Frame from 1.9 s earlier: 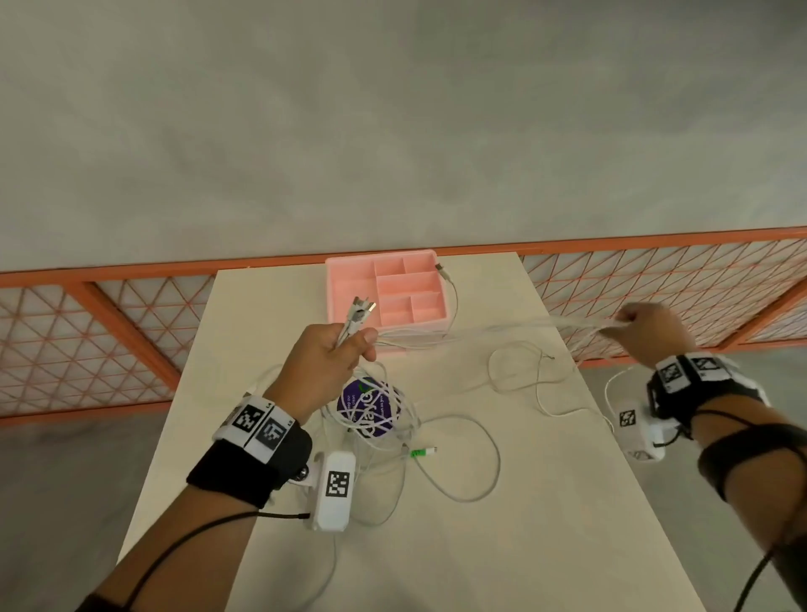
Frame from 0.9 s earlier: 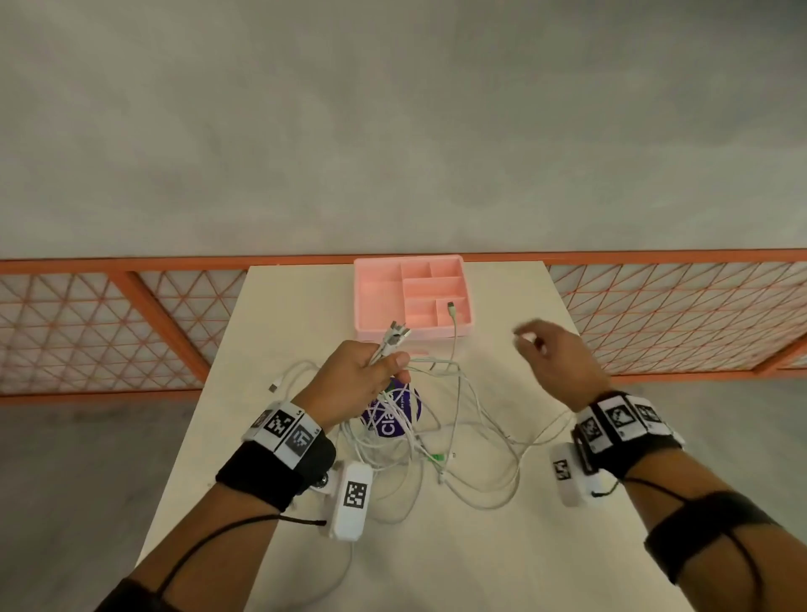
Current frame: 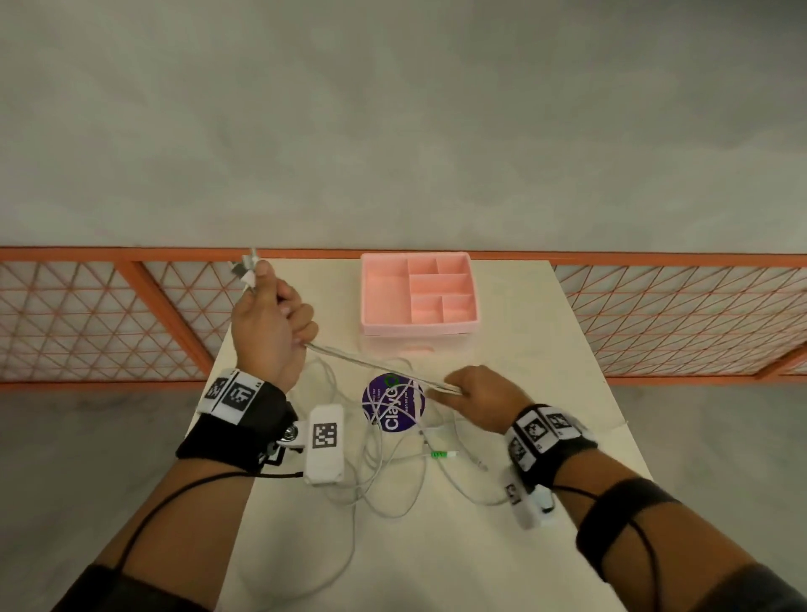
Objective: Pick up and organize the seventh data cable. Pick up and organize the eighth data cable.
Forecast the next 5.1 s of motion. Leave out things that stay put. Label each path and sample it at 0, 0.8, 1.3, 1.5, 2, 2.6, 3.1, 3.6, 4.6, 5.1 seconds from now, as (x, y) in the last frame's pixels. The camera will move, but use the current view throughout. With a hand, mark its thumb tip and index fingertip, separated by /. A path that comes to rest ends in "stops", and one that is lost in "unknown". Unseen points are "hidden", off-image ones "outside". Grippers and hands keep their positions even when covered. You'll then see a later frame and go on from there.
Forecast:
bunch of white data cables: (366, 362) (432, 414) (400, 425) (407, 423) (411, 432) (421, 402) (432, 501) (394, 500) (414, 465) (416, 443)
white cable with green tag: (439, 454) (439, 454) (439, 454) (439, 454) (439, 454) (439, 454) (439, 454) (426, 456) (467, 295) (420, 362)
left hand: (259, 260)/(285, 295) (337, 321)/(344, 352) (394, 337)/(385, 367) (414, 353)/(412, 375) (410, 371)/(409, 386) (296, 313)/(307, 337) (374, 405)/(368, 430) (350, 414)/(334, 433) (388, 369)/(400, 380) (409, 353)/(409, 370)
right hand: (427, 390)/(457, 409) (596, 416)/(618, 441) (477, 394)/(480, 368) (406, 332)/(402, 305) (396, 341)/(387, 324) (521, 424)/(550, 444) (599, 510)/(616, 488) (434, 458)/(434, 445) (539, 225)/(532, 233) (419, 362)/(415, 364)

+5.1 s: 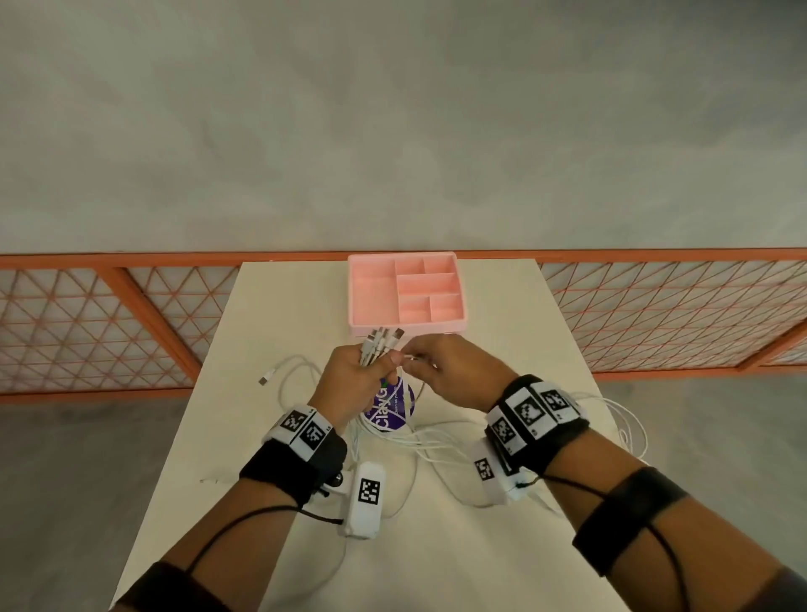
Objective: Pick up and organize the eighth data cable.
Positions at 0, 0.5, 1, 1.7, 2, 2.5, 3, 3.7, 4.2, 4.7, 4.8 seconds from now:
bunch of white data cables: (403, 440) (389, 458) (389, 430) (386, 451) (387, 444) (378, 444) (384, 422) (394, 426) (396, 425) (365, 379) (364, 379)
white cable with green tag: (406, 360) (458, 269) (412, 343) (496, 264) (459, 345) (382, 359) (519, 391) stops
left hand: (396, 352)/(396, 369) (364, 369)/(367, 385) (387, 338)/(394, 352) (356, 365)/(363, 380) (374, 353)/(382, 364) (373, 360)/(379, 371) (368, 344)/(380, 355) (380, 360)/(395, 372) (381, 372)/(399, 378) (320, 325)/(333, 337) (315, 318)/(329, 331)
right hand: (405, 360)/(402, 362) (522, 225)/(509, 227) (427, 343)/(417, 337) (555, 232)/(536, 235) (473, 315)/(436, 299) (383, 360)/(386, 365) (375, 358)/(371, 387) (360, 342)/(350, 319) (364, 341)/(349, 337) (365, 398)/(381, 409) (365, 399)/(385, 409)

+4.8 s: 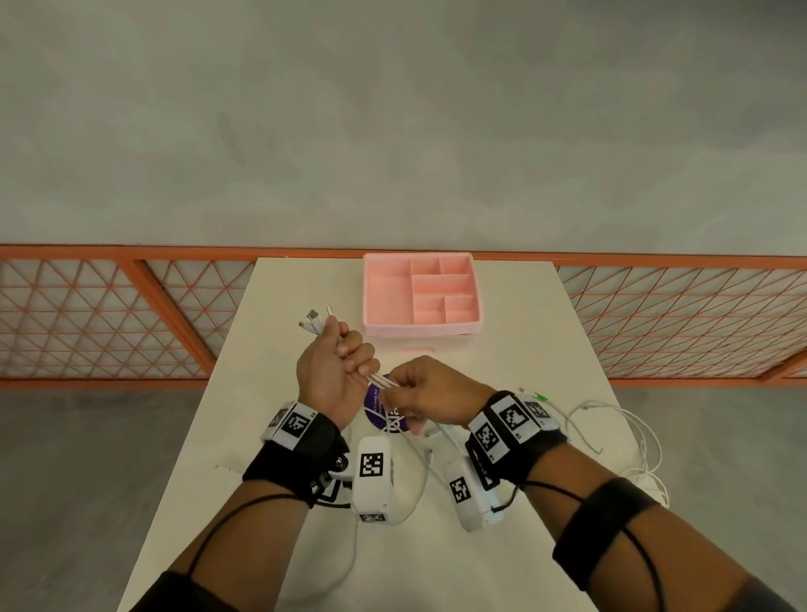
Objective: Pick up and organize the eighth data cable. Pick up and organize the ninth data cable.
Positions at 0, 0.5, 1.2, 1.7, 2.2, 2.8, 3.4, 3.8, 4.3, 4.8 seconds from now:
bunch of white data cables: (380, 381) (410, 384) (449, 453) (412, 464) (387, 494) (388, 508) (388, 499) (403, 445) (418, 464) (417, 442)
white data cable: (501, 483) (501, 483) (501, 483) (501, 483) (501, 483) (501, 483) (481, 444) (385, 379) (435, 319) (452, 379)
left hand: (332, 318)/(346, 331) (265, 302)/(279, 316) (364, 364)/(364, 383) (381, 374)/(378, 395) (394, 433)/(398, 457) (366, 413)/(360, 437) (381, 408)/(368, 432) (382, 365)/(391, 377) (403, 379)/(406, 388) (410, 359)/(407, 372)
right hand: (380, 401)/(400, 412) (544, 413)/(571, 430) (630, 454)/(645, 473) (425, 393)/(430, 367) (388, 408)/(373, 412) (438, 475)/(441, 465) (430, 454)/(434, 446) (410, 371)/(409, 360) (493, 236)/(512, 235) (456, 344)/(447, 323)

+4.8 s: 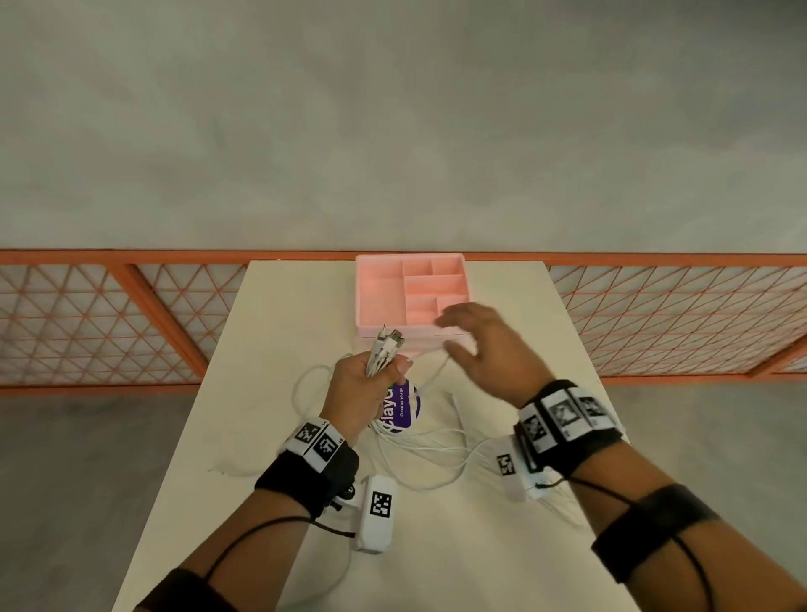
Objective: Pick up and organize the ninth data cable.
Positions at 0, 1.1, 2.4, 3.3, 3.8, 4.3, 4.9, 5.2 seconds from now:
bunch of white data cables: (410, 442) (408, 447) (405, 465) (405, 453) (376, 417) (385, 414) (398, 417) (397, 426)
white data cable: (435, 374) (415, 363) (431, 291) (474, 265) (374, 401) (408, 428) (391, 339) hidden
left hand: (402, 359)/(400, 373) (396, 365)/(394, 379) (384, 379)/(385, 390) (359, 366)/(375, 382) (354, 357)/(364, 371) (351, 353)/(365, 361) (391, 355)/(404, 367) (393, 363)/(400, 377)
right hand: (447, 344)/(438, 324) (408, 365)/(406, 358) (403, 376)/(394, 320) (504, 273)/(491, 279) (383, 408)/(367, 398) (420, 438)/(407, 430) (398, 338)/(390, 324) (396, 334)/(383, 323)

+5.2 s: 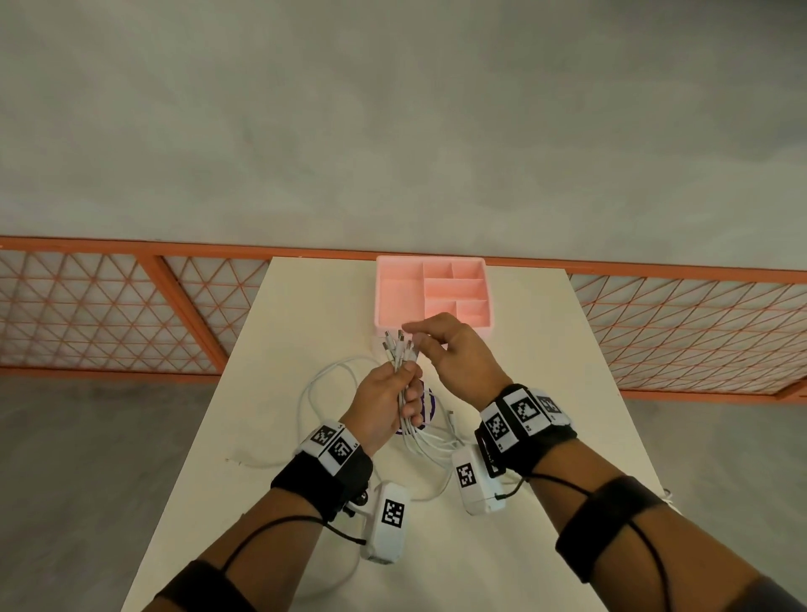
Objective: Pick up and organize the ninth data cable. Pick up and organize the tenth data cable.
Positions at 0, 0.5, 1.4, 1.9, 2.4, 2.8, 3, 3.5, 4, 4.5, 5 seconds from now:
bunch of white data cables: (414, 427) (414, 430) (449, 390) (486, 370) (545, 338) (471, 420) (457, 449) (446, 479) (437, 480) (416, 461) (404, 441)
white data cable: (435, 496) (435, 496) (435, 496) (435, 496) (435, 496) (435, 496) (435, 496) (435, 496) (431, 457) (485, 431) (402, 376)
left hand: (411, 364)/(418, 378) (408, 383)/(419, 381) (343, 310)/(348, 331) (345, 298)/(350, 321) (364, 306)/(367, 328) (339, 324)/(343, 344) (334, 329)/(336, 351) (383, 366)/(375, 384) (375, 366)/(367, 387) (393, 365)/(387, 382) (394, 360)/(408, 371)
right hand: (416, 335)/(404, 324) (399, 353)/(378, 322) (551, 410)/(575, 424) (627, 360)/(644, 381) (754, 252)/(773, 273) (636, 436)/(653, 460) (596, 505)/(613, 499) (526, 438)/(548, 458) (539, 474)/(549, 479) (490, 348)/(494, 344) (402, 377)/(399, 376)

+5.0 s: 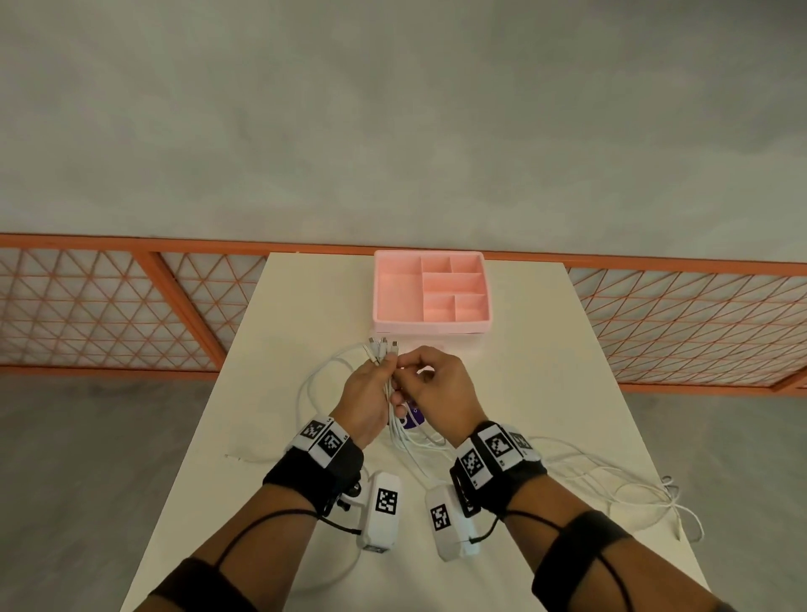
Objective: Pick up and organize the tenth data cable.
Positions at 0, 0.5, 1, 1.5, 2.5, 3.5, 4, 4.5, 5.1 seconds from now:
bunch of white data cables: (403, 435) (404, 432) (407, 433) (388, 379) (418, 446) (409, 461) (416, 462) (382, 387) (422, 385)
white data cable: (401, 370) (423, 393) hidden hidden hidden hidden hidden hidden hidden
white data cable: hidden hidden hidden hidden (462, 394) (449, 355) (512, 368) (567, 356) hidden
left hand: (393, 354)/(406, 365) (389, 347)/(399, 366) (408, 371)/(412, 381) (377, 328)/(379, 347) (374, 339)/(379, 358) (416, 398)/(415, 403) (424, 386)/(421, 394) (369, 308)/(378, 335) (287, 291)/(304, 315)
right hand: (401, 371)/(398, 370) (418, 345)/(420, 344) (398, 347)/(378, 341) (382, 391)/(377, 392) (469, 439)/(466, 446) (478, 303)/(463, 305) (584, 342)/(591, 326) (383, 389)/(389, 367) (516, 418)/(547, 436)

